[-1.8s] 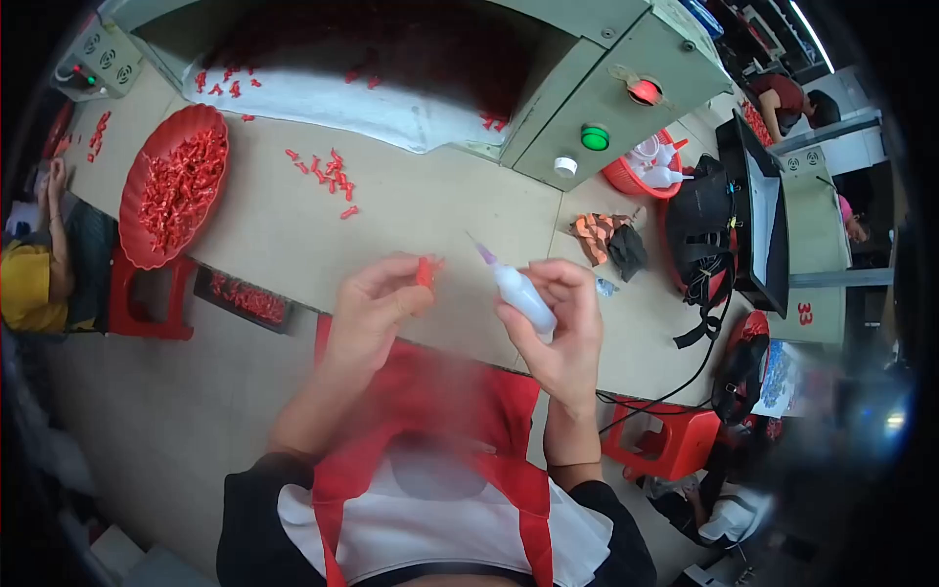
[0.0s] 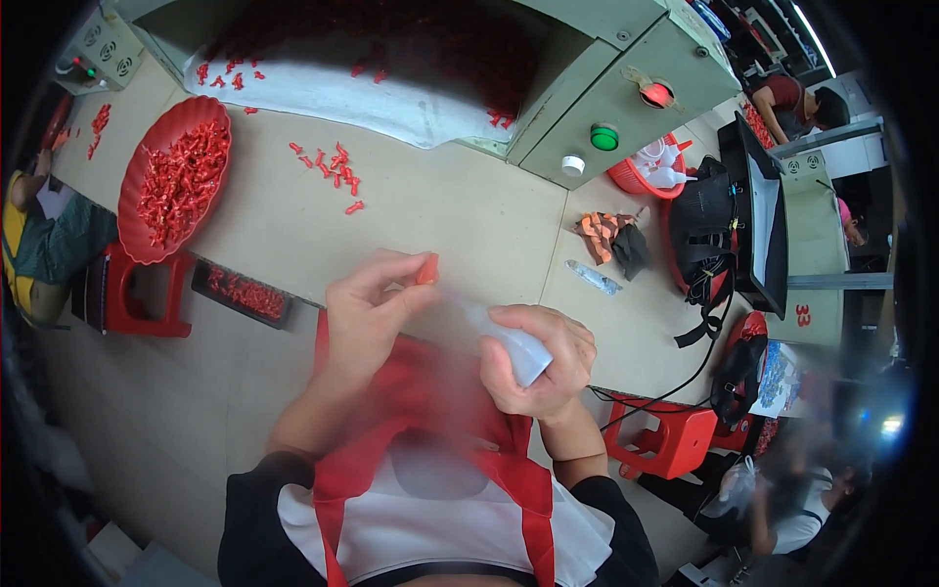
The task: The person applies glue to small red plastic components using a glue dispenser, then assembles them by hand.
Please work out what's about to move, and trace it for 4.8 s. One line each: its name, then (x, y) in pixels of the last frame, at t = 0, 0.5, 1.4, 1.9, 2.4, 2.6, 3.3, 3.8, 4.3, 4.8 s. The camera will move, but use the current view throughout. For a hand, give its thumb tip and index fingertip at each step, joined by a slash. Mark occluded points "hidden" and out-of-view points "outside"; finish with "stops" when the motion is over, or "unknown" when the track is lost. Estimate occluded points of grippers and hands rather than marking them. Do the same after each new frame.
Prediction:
white glue bottle with purple nozzle: (511, 346) (517, 330) (497, 295) (393, 214) (468, 229) (506, 279) (520, 315) (523, 313) (520, 308) (493, 288)
red plastic figure body: (427, 270) (420, 269) (441, 282) (370, 299) (372, 268) (412, 273) (439, 297) (443, 297) (449, 292) (439, 281)
small red plastic limb piece: (354, 208) (354, 208) (354, 208) (354, 208) (408, 255) (436, 289) (458, 306) (460, 302) hidden hidden
orange and black striped cloth: (602, 233) (602, 233) (453, 266) (516, 181) stops
left hand: (429, 292)/(429, 259) (423, 290)/(426, 261) (431, 289)/(456, 285) (353, 311)/(376, 291) (375, 290)/(370, 260) (414, 293)/(412, 260) (444, 314)/(441, 276) (448, 311)/(447, 276) (439, 306)/(441, 273) (426, 286)/(433, 260)
right hand: (483, 337)/(499, 316) (498, 323)/(515, 299) (462, 301)/(466, 282) (392, 216)/(385, 201) (424, 249)/(417, 245) (458, 295)/(449, 285) (474, 315)/(475, 304) (478, 311)/(481, 300) (473, 307)/(475, 293) (467, 302)/(469, 293)

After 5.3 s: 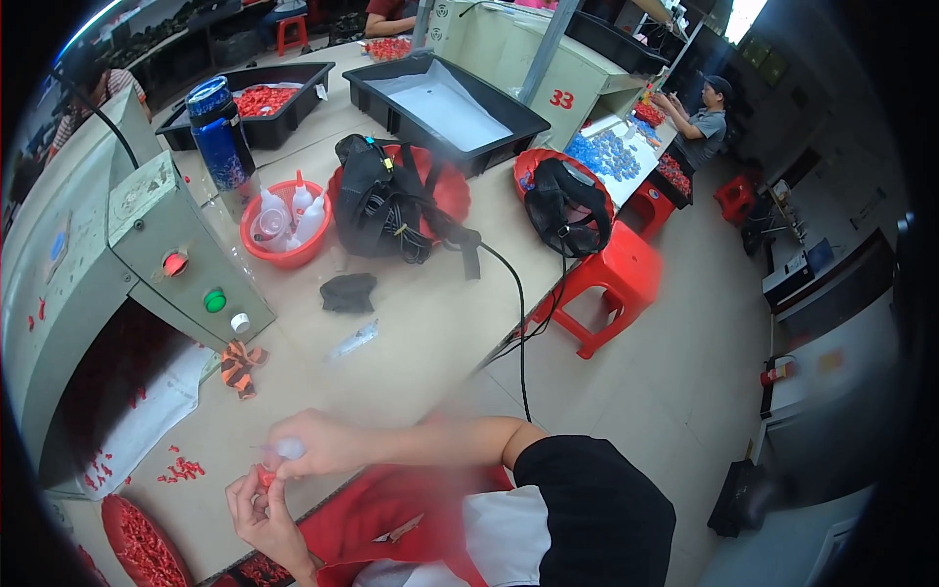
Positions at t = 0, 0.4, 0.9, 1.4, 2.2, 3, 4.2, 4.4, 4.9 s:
white glue bottle with purple nozzle: (288, 448) (316, 429) (314, 432) (305, 450) (308, 455) (328, 459) (326, 469) (317, 457) (319, 457)
red plastic figure body: (266, 477) (282, 464) (281, 470) (285, 471) (290, 474) (276, 475) stops
left hand: (276, 483)/(255, 469) (293, 472)/(267, 458) (295, 474)/(269, 460) (262, 475)/(280, 452) (261, 474)/(282, 454) (291, 486)/(265, 475) (280, 485)/(285, 474) (281, 484)/(287, 471) (285, 483)/(292, 468)
right hand: (287, 475)/(280, 466) (299, 459)/(296, 451) (299, 464)/(298, 453) (300, 487)/(271, 450) (308, 481)/(275, 456) (306, 483)/(293, 470) (299, 479)/(292, 476) (300, 482)/(279, 468) (310, 490)/(280, 472)

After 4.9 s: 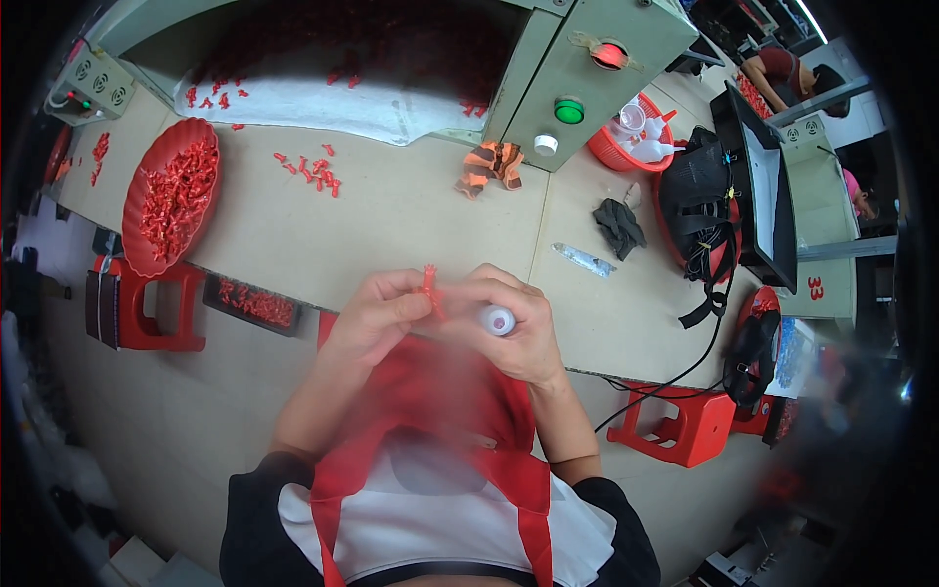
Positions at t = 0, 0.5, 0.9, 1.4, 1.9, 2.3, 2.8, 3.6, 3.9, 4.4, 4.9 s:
white glue bottle with purple nozzle: (497, 320) (498, 314) (478, 316) (513, 324) (522, 330) (517, 327) (504, 317) (515, 306) (524, 306) (521, 301) (507, 308)
red plastic figure body: (431, 291) (432, 282) (419, 284) (450, 292) (459, 296) (459, 295) (453, 293) (474, 284) (486, 287) (486, 282) (475, 282)
small red plastic limb piece: (437, 308) (438, 300) (446, 304) (456, 310) (465, 315) (461, 311) hidden hidden hidden hidden hidden
left hand: (423, 297)/(441, 292) (424, 292)/(442, 286) (411, 290)/(431, 284) (444, 295)/(449, 288) (452, 302)/(464, 299) (446, 300)/(462, 301) (435, 285)/(467, 293) (441, 293)/(450, 269) (457, 296)/(461, 281) (450, 294)/(461, 278) (440, 279)/(437, 256)
right hand: (445, 330)/(444, 290) (446, 323)/(445, 285) (439, 323)/(439, 290) (470, 332)/(474, 295) (476, 335)/(476, 301) (469, 335)/(473, 296) (472, 310)/(479, 278) (473, 298)/(478, 276) (483, 303)/(486, 280) (480, 297)/(483, 274) (459, 312)/(469, 257)

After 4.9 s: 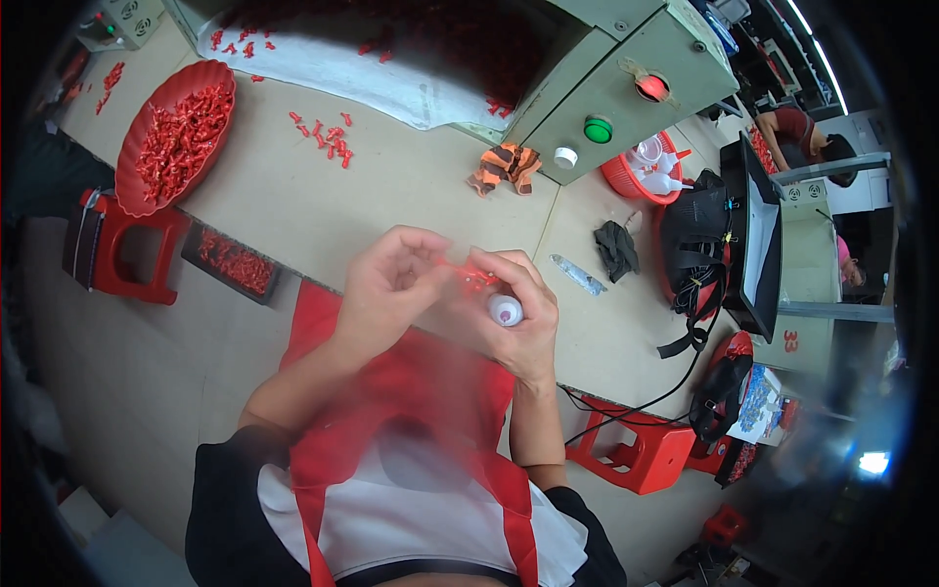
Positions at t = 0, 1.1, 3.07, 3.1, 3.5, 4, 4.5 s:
white glue bottle with purple nozzle: (505, 310) (514, 321) (514, 336) (514, 335) (513, 335) stops
left hand: (442, 270)/(443, 246) (448, 277)/(454, 266) stops
right hand: (455, 306)/(477, 252) (457, 317)/(481, 261) (457, 317)/(489, 269) stops

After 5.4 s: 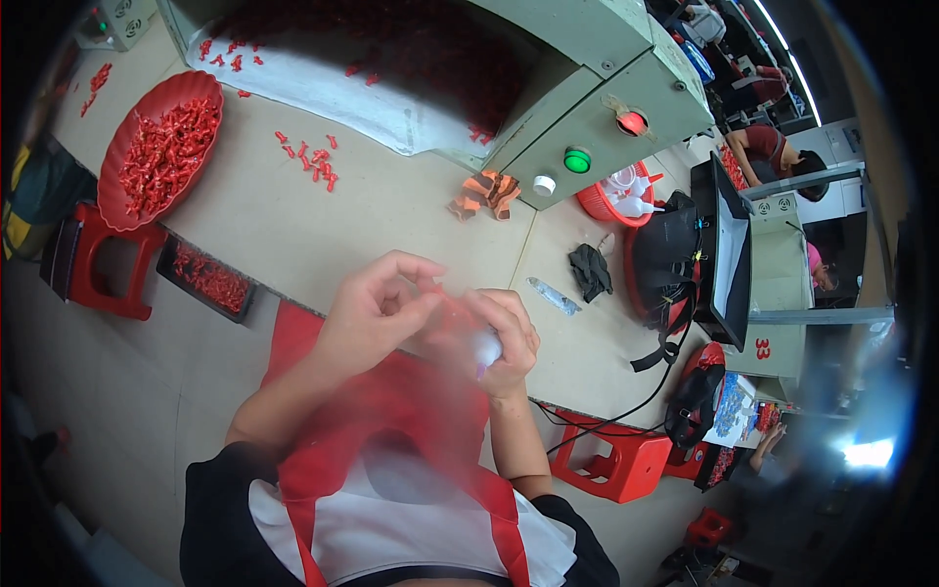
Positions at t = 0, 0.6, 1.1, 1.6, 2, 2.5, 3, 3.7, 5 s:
white glue bottle with purple nozzle: (486, 349) (477, 353) (482, 320) (485, 352) (495, 345) (498, 332) (499, 320) (489, 314) (495, 298)
red plastic figure body: (448, 304) (441, 308) (433, 284) (435, 282) (439, 283) (440, 280) (438, 280) (432, 281) (419, 209)
left hand: (425, 300)/(437, 276) (426, 300)/(431, 289) (437, 305)/(450, 273) (420, 300)/(438, 268) (430, 305)/(447, 270) (425, 298)/(445, 266) (432, 297)/(445, 267) (420, 290)/(433, 263) (408, 215)/(421, 199)
right hand: (429, 334)/(468, 289) (428, 332)/(455, 290) (426, 315)/(458, 275) (438, 319)/(455, 307) (449, 313)/(465, 303) (450, 309)/(459, 301) (452, 303)/(459, 298) (441, 304)/(449, 294) (458, 308)/(478, 274)

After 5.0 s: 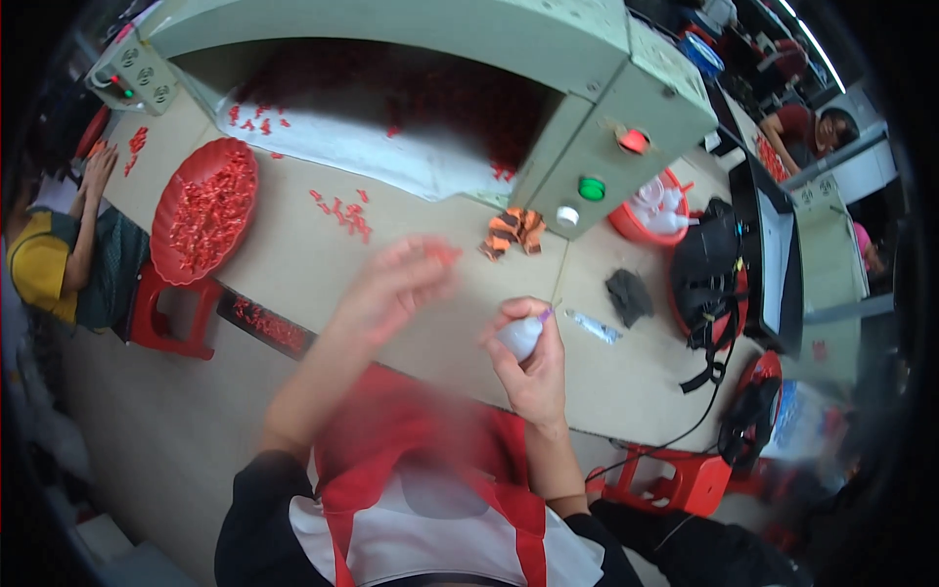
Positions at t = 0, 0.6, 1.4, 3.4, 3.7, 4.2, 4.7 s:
white glue bottle with purple nozzle: (522, 335) (560, 378) (526, 402) (513, 398) (508, 321) (474, 123) (480, 125)
red plastic figure body: (442, 255) (456, 317) (443, 317) (445, 321) (396, 283) (354, 292) (356, 291)
left hand: (431, 263)/(444, 245) (439, 320)/(466, 300) (422, 305)/(454, 299) (429, 313)/(454, 298) (378, 282)/(399, 265) (337, 290)/(357, 273) (339, 290)/(361, 275)
right hand: (487, 346)/(504, 313) (543, 382)/(575, 338) (495, 406)/(533, 367) (496, 390)/(510, 364) (490, 323)/(491, 301) (473, 130)/(479, 117) (488, 132)/(491, 124)

